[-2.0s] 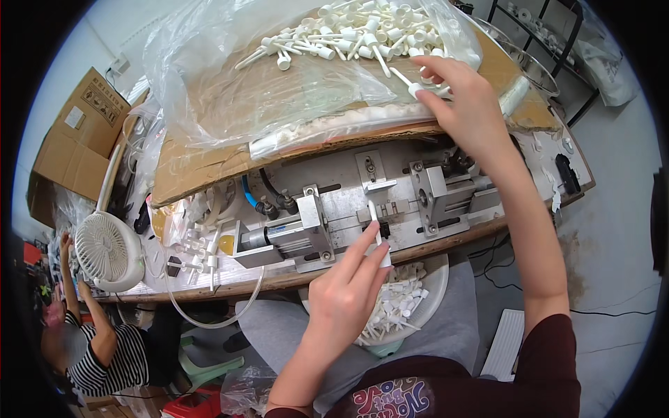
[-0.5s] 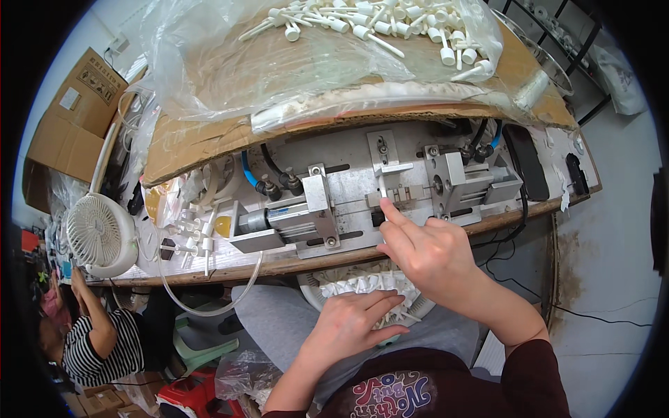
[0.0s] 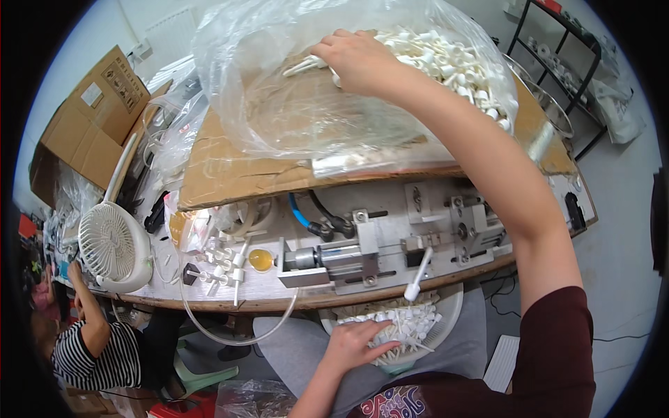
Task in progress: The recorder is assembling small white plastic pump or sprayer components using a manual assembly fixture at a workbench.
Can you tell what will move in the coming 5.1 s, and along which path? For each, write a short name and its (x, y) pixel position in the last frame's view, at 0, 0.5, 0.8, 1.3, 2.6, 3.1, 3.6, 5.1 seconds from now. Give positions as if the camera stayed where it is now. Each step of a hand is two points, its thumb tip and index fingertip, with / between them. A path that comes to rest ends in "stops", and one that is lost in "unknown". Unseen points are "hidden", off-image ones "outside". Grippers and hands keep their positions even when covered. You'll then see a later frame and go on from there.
white plastic cap with stem: hidden hidden hidden hidden (416, 245) (423, 262) hidden hidden
white plastic cap with stem: hidden hidden (300, 101) (385, 119) (500, 273) (457, 304) (415, 251) hidden
white plastic cap with stem: hidden hidden hidden hidden (488, 245) (458, 269) (470, 253) (415, 242)
white plastic cap with stem: hidden hidden hidden hidden (392, 131) (392, 131) (392, 131) (441, 133)
left hand: (397, 344)/(390, 324) (393, 339)/(387, 318) (392, 335)/(383, 317) (390, 336)/(381, 318) (417, 285)/(420, 267) (448, 311)/(447, 279) (419, 291)/(424, 271) (417, 152)/(435, 131)
right hand: (344, 72)/(321, 57) (330, 85)/(297, 68) (338, 102)/(329, 93) (410, 138)/(403, 115) (487, 272)/(492, 251) (458, 299)/(463, 279) (464, 273)/(472, 258) (426, 286)/(422, 271)

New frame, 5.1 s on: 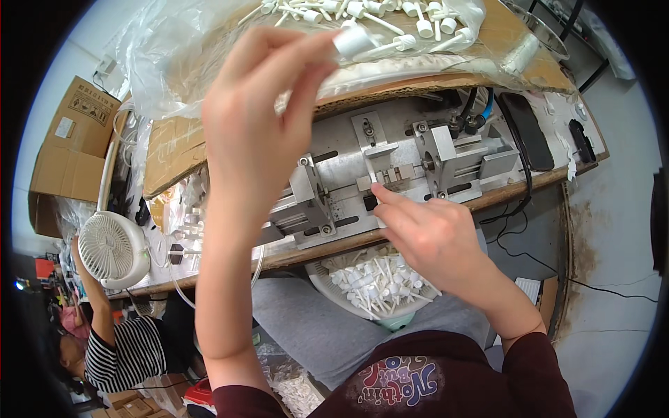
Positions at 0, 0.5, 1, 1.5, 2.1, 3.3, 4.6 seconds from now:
white plastic cap with stem: (373, 180) (383, 242) hidden hidden hidden hidden hidden
white plastic cap with stem: (350, 44) (412, 206) (374, 177) (383, 204) hidden hidden hidden
white plastic cap with stem: hidden (379, 181) (318, 205) (366, 199) (371, 181) hidden hidden
white plastic cap with stem: (391, 46) (391, 46) (391, 46) (390, 47) (404, 86) (380, 194) hidden
white plastic cap with stem: hidden hidden hidden hidden hidden (332, 50) (367, 217)
left hand: (325, 74)/(337, 43) (351, 223)/(355, 192) (343, 254)/(316, 191) (374, 250)/(374, 222) (386, 231)/(387, 208) (343, 95)/(341, 64) (371, 254)/(370, 231)
right hand: (393, 231)/(384, 213) (413, 251)/(409, 214) (391, 230)/(385, 211) (402, 41)/(392, 32) (431, 132)/(415, 97) outside (374, 13)/(381, 5)

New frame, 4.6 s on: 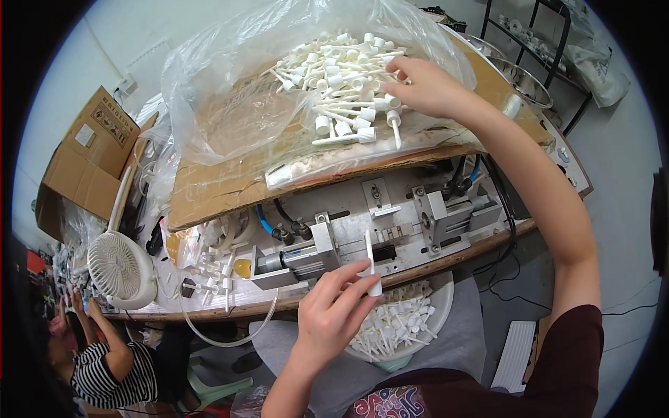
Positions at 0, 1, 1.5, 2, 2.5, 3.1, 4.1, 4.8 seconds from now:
white plastic cap with stem: (372, 266) (378, 236) hidden hidden hidden hidden hidden hidden
white plastic cap with stem: (394, 125) (425, 211) (386, 235) (376, 231) (381, 250) hidden hidden hidden
white plastic cap with stem: (350, 137) (350, 137) (356, 132) (368, 164) (361, 244) (378, 232) hidden hidden
white plastic cap with stem: hidden hidden hidden hidden hidden hidden (439, 235) (383, 248)
white plastic cap with stem: hidden hidden hidden hidden hidden hidden (452, 234) (440, 261)
left hand: (375, 298)/(375, 278) (390, 273)/(387, 252) (371, 134)/(343, 130) (371, 172)/(362, 152) (364, 279)/(367, 254) (386, 279)/(386, 260) (385, 278)/(389, 259) (393, 284)/(390, 265)
right hand: (383, 89)/(388, 78) (432, 248)/(428, 223) (398, 283)/(395, 270) (397, 281)/(392, 267) (382, 194)/(388, 171) (365, 116)/(372, 104) (448, 238)/(441, 261) (443, 251)/(429, 269)

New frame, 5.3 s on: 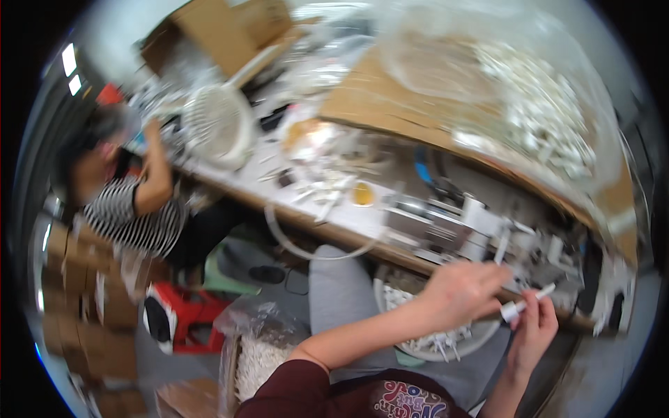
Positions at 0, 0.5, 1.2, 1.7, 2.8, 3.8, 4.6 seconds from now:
white plastic cap with stem: (525, 304) (508, 302) (511, 313) (534, 307) (497, 239) hidden hidden
white plastic cap with stem: hidden hidden hidden hidden (556, 168) (498, 262) (499, 261)
white plastic cap with stem: hidden hidden hidden hidden hidden (535, 269) (515, 285)
white plastic cap with stem: hidden hidden hidden hidden hidden (557, 258) (530, 275)
left hand: (493, 306)/(504, 275) outside outside (472, 362)/(490, 342) (481, 284)/(491, 269) (485, 291)/(498, 273) (497, 307)/(514, 287)
right hand: (530, 298)/(523, 296) (514, 297)/(509, 291) (517, 307)/(510, 302) (524, 311)/(518, 307) (560, 176)/(559, 155) (524, 290)/(539, 266) (501, 302)/(524, 279)

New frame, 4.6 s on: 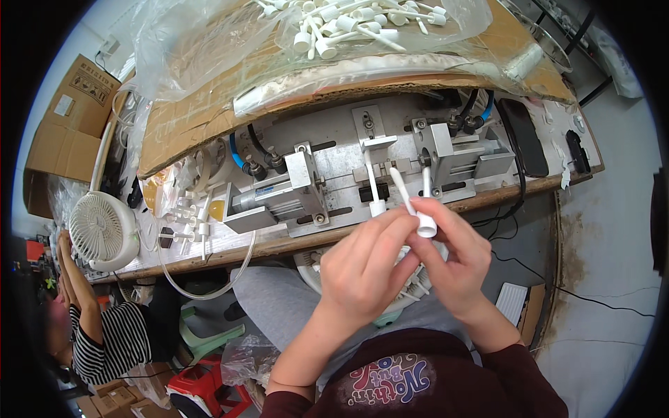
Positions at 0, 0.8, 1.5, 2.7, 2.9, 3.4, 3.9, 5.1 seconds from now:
white plastic cap with stem: (413, 206) (370, 171) hidden hidden hidden hidden hidden hidden
white plastic cap with stem: (426, 183) (432, 197) (370, 162) hidden hidden hidden hidden hidden
white plastic cap with stem: hidden hidden (359, 35) (368, 167) (373, 167) hidden hidden hidden
white plastic cap with stem: hidden hidden hidden outside (398, 21) (374, 197) (370, 171) hidden
white plastic cap with stem: hidden hidden hidden hidden hidden (439, 184) (444, 218) (370, 171)
white plastic cap with stem: hidden hidden hidden hidden hidden (460, 154) (469, 184) (451, 197)
white plastic cap with stem: hidden hidden hidden outside (444, 10) (455, 205) (464, 233) (491, 196)
left hand: (409, 239)/(409, 212) (386, 221)/(384, 199) (351, 36)/(359, 23) (380, 223)/(381, 201) (386, 222)/(381, 192) (375, 238)/(376, 212) (377, 223)/(380, 201) (381, 223)/(382, 196)
right hand: (408, 233)/(420, 193) (429, 232)/(435, 207) (394, 222)/(391, 211) outside outside/(401, 14) (435, 175)/(421, 180) (451, 204)/(436, 210) (472, 194)/(454, 178)

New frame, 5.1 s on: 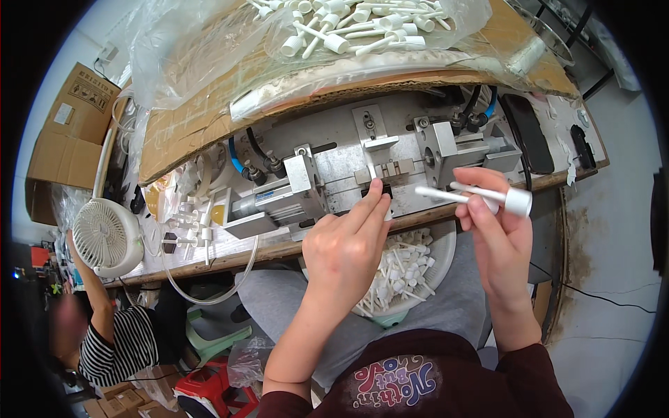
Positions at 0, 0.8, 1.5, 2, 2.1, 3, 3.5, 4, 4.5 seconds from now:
white plastic cap with stem: (455, 198) (372, 173) (378, 248) hidden hidden hidden hidden hidden hidden
white plastic cap with stem: (497, 196) (458, 181) (375, 184) (378, 191) (379, 202) hidden hidden hidden hidden
white plastic cap with stem: (325, 39) (325, 39) (321, 38) (335, 77) (351, 138) (370, 165) (369, 166) hidden hidden
bunch of white plastic stemmed caps: hidden hidden hidden hidden hidden (370, 27) (422, 0) outside (305, 55)
left hand: (384, 224)/(385, 198) (385, 225)/(385, 204) (340, 43)/(325, 27) (349, 119)/(343, 80) (357, 180)/(360, 143) (380, 224)/(382, 203) (379, 224)/(381, 202) (377, 164)/(331, 85) (332, 26)/(335, 33)
right hand: (477, 195)/(458, 178) (449, 215)/(454, 181) (404, 229)/(396, 214) (389, 200)/(383, 176) (398, 115)/(387, 91) (388, 40)/(379, 26) (411, 22)/(408, 13) outside (351, 21)/(338, 3)

